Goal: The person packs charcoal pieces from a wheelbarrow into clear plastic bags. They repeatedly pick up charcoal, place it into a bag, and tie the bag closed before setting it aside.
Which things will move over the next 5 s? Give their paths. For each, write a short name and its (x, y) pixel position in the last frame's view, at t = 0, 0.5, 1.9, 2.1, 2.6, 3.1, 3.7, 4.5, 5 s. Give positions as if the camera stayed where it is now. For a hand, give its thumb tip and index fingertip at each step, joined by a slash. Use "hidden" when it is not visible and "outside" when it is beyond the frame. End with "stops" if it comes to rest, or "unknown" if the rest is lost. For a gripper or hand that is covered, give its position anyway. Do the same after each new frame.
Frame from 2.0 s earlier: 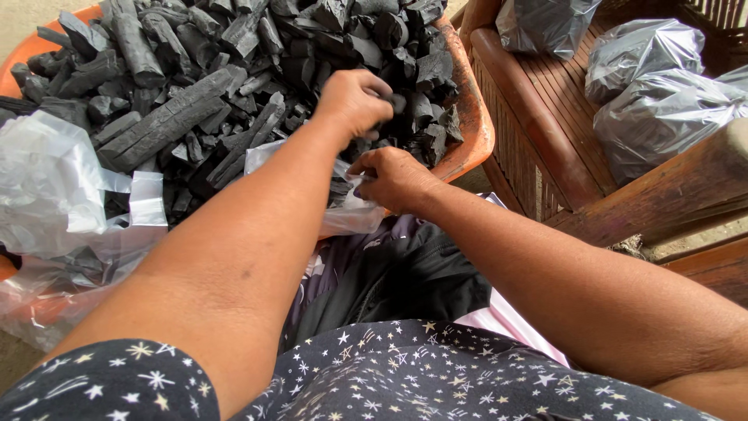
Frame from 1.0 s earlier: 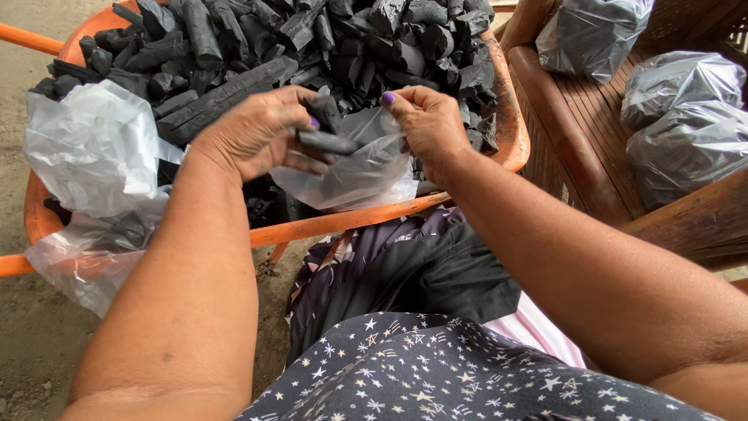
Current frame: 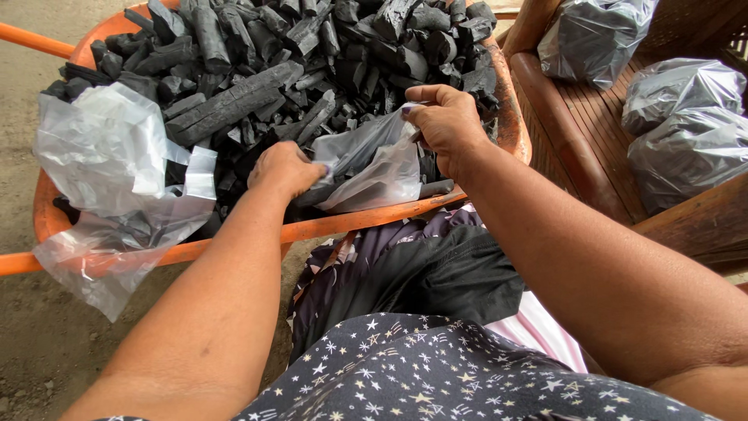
clear plastic bag: (368, 166) (374, 162) (346, 128) (352, 113) (350, 129) (340, 130) (331, 137) (370, 145) (387, 152)
large blocky charcoal chunk: hidden hidden hidden hidden hidden hidden (181, 74) (345, 172) hidden
left hand: (321, 171)/(298, 160) (332, 167)/(303, 160) (243, 38)/(256, 50) (233, 33)/(246, 40) (272, 169)/(278, 183) (314, 210)/(287, 203) (120, 81)/(192, 66) (389, 120)/(361, 129) (457, 54)/(457, 49)
right hand: (403, 111)/(407, 97) (405, 97)/(416, 92) (414, 47)/(421, 22) (418, 17)/(423, 10) (415, 55)/(415, 55) (406, 67)/(388, 56) (383, 109)/(370, 54) (436, 85)/(428, 25) (430, 148)/(429, 112)

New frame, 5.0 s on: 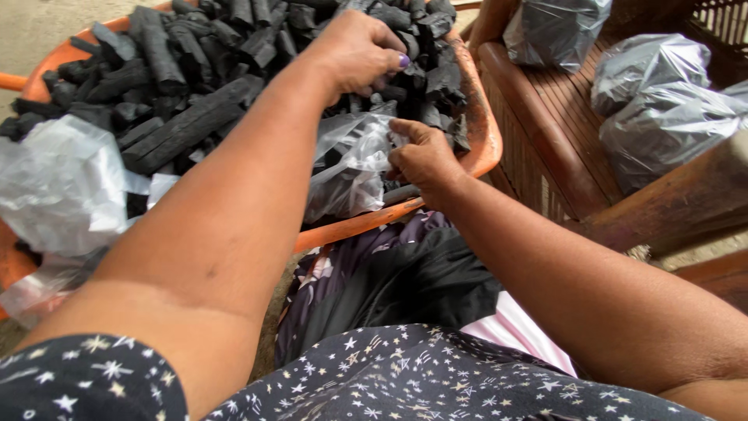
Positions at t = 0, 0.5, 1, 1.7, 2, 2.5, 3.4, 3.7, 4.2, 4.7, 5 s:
clear plastic bag: (348, 166) (295, 120) (333, 159) (340, 161) (348, 160) (361, 184) (332, 168) (331, 174) (322, 176) (358, 183) (287, 149)
angular charcoal chunk: hidden (436, 56) (362, 58) (328, 172) hidden hidden hidden hidden hidden hidden hidden
brownish charcoal chunk: hidden hidden hidden hidden hidden hidden (367, 53) (325, 146) (308, 171) hidden hidden
left hand: (404, 65)/(404, 59) (429, 78)/(436, 48) (333, 67)/(341, 41) (320, 178)/(339, 160) (330, 184)/(342, 173) (420, 132)/(446, 96) (351, 73)/(366, 62) (319, 152)/(330, 142) (307, 165)/(306, 146) (417, 133)/(424, 103) (425, 161)/(440, 101)
right hand: (390, 158)/(387, 122) (373, 148)/(373, 137) (395, 123)/(390, 87) (378, 98)/(371, 50) (388, 109)/(383, 67) (379, 182)/(371, 154) (383, 144)/(376, 103) (360, 127)/(358, 73) (367, 146)/(365, 92) (372, 178)/(366, 142) (366, 170)/(366, 175)

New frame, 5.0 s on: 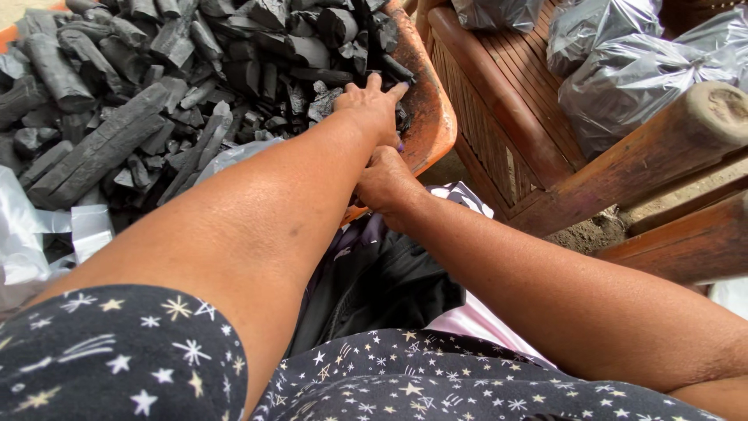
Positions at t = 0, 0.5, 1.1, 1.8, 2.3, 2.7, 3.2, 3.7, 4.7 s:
clear plastic bag: (240, 161) (233, 158) (281, 190) (274, 202) (270, 190) (263, 183) (273, 194) (170, 177) (307, 202)
broad gray charcoal chunk: hidden (392, 111) (273, 52) (224, 146) (226, 156) (231, 183) hidden hidden hidden
left hand: (397, 154)/(407, 87) (387, 145)/(398, 101) (244, 42)/(256, 15) (187, 137)/(205, 124) (246, 176)/(218, 140) (220, 186)/(200, 138) (278, 103)/(280, 74) (370, 183)/(407, 151) (363, 151)/(372, 135)
right hand: (331, 174)/(333, 179) (337, 179)/(330, 166) (327, 159)/(313, 111) (283, 153)/(260, 82) (293, 129)/(278, 66) (290, 126)/(275, 63) (320, 173)/(315, 130) (309, 195)/(307, 191) (317, 194)/(300, 160)

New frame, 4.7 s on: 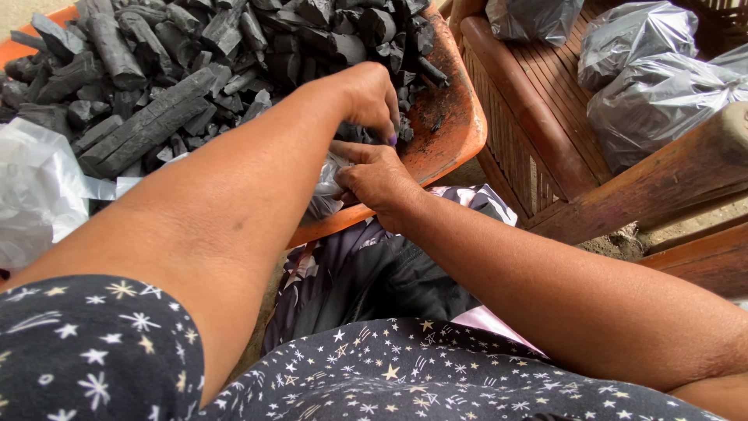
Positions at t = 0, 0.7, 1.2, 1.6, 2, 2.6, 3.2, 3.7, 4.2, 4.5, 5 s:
clear plastic bag: (327, 187) (290, 177) (281, 177) (300, 179) (329, 175) (276, 168) (300, 167) (286, 178) (300, 172) (305, 164) (284, 170)
small rounded charcoal chunk: (401, 129) (298, 32) (256, 146) hidden hidden hidden hidden hidden hidden hidden hidden
flat rough charcoal chunk: (355, 104) (355, 104) (355, 104) (355, 104) (356, 97) (243, 36) (269, 133) (268, 151) (280, 145) (286, 137) (262, 156)
short charcoal stick: hidden hidden hidden hidden hidden hidden hidden hidden hidden (336, 31) (284, 121)
left hand: (385, 142)/(394, 127) (291, 24)/outside (277, 164)/(273, 116) (332, 75)/(334, 55) (357, 116)/(332, 96) (264, 52)/(242, 9) (278, 150)/(275, 122) (246, 136)/(265, 109) (322, 58)/(338, 21) (321, 39)/(324, 16) (257, 130)/(263, 102)
right hand: (338, 180)/(324, 146) (340, 146)/(333, 98) (312, 124)/(305, 60) (345, 173)/(342, 131) (352, 168)/(345, 126) (332, 133)/(320, 75) (320, 120)/(309, 46) (319, 126)/(306, 84) (329, 123)/(311, 113) (338, 128)/(311, 104) (326, 119)/(302, 72)

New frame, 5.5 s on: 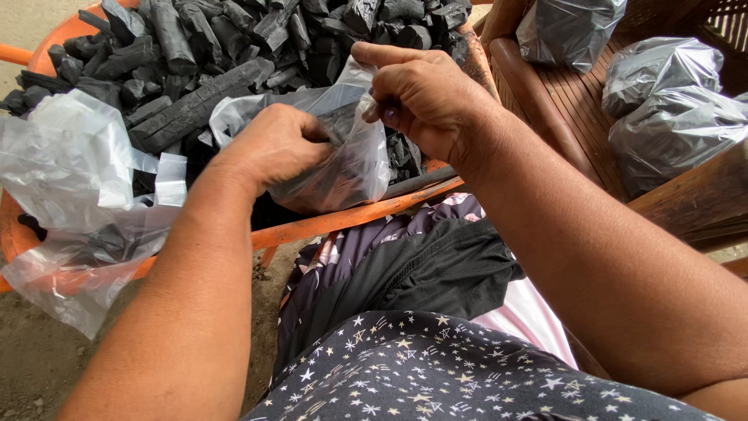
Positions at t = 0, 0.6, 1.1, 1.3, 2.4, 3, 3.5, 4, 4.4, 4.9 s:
clear plastic bag: (333, 154) (340, 156) (348, 146) (355, 146) (321, 149) (325, 165) (328, 157) (336, 148) (340, 144) (321, 144)
silvery textured charcoal chunk: hidden hidden hidden hidden outside (327, 134) (330, 133) (329, 126) (331, 118) (325, 126)
left hand: (338, 154)/(335, 145) (351, 129)/(359, 122) (388, 18)/(382, 21) (406, 30)/(412, 25) outside (320, 155)/(319, 99) (323, 95)/(331, 73) (351, 48)/(346, 41) (364, 45)/(357, 38) outside
right hand: (370, 87)/(353, 49) (384, 86)/(368, 47) (398, 96)/(385, 63) (396, 99)/(380, 68) (388, 123)/(360, 114) (366, 80)/(342, 49) (390, 78)/(371, 44) (398, 78)/(379, 41) (389, 74)/(367, 39) (372, 77)/(355, 42)

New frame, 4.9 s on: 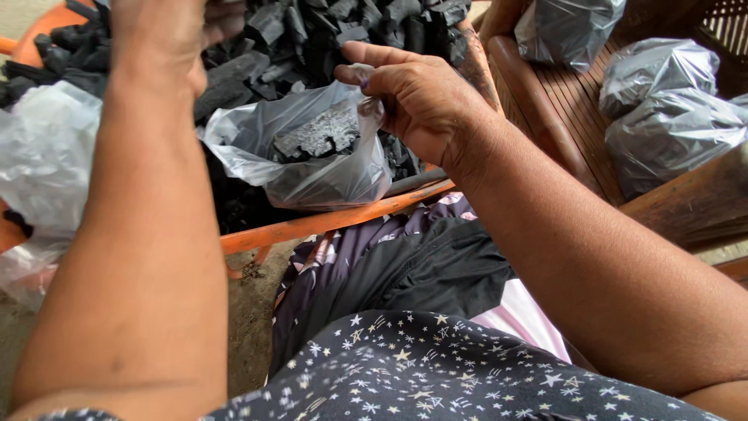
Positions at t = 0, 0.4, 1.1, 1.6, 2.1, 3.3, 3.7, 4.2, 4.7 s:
clear plastic bag: (313, 150) (318, 161) (333, 156) (326, 152) (338, 146) (303, 160) (316, 160) (309, 159) (306, 157)
silvery textured charcoal chunk: (318, 132) (308, 150) (341, 127) (326, 128) (336, 113) hidden hidden hidden hidden
long charcoal wedge: hidden (303, 121) (335, 143) (337, 139) (336, 132) (321, 146) (315, 148) (314, 144) (316, 141)
handful of gray charcoal chunks: hidden hidden hidden hidden hidden (272, 74) (276, 147) hidden hidden
left hand: outside (274, 117)/(248, 87) (332, 167)/(307, 140) (305, 18)/(287, 20) unknown
right hand: (364, 83)/(347, 49) (361, 75)/(345, 33) (376, 68)/(367, 31) (385, 67)/(376, 34) (386, 56)/(366, 24) (341, 88)/(338, 44) (333, 83)/(329, 39) (337, 79)/(327, 41) (343, 80)/(334, 40)

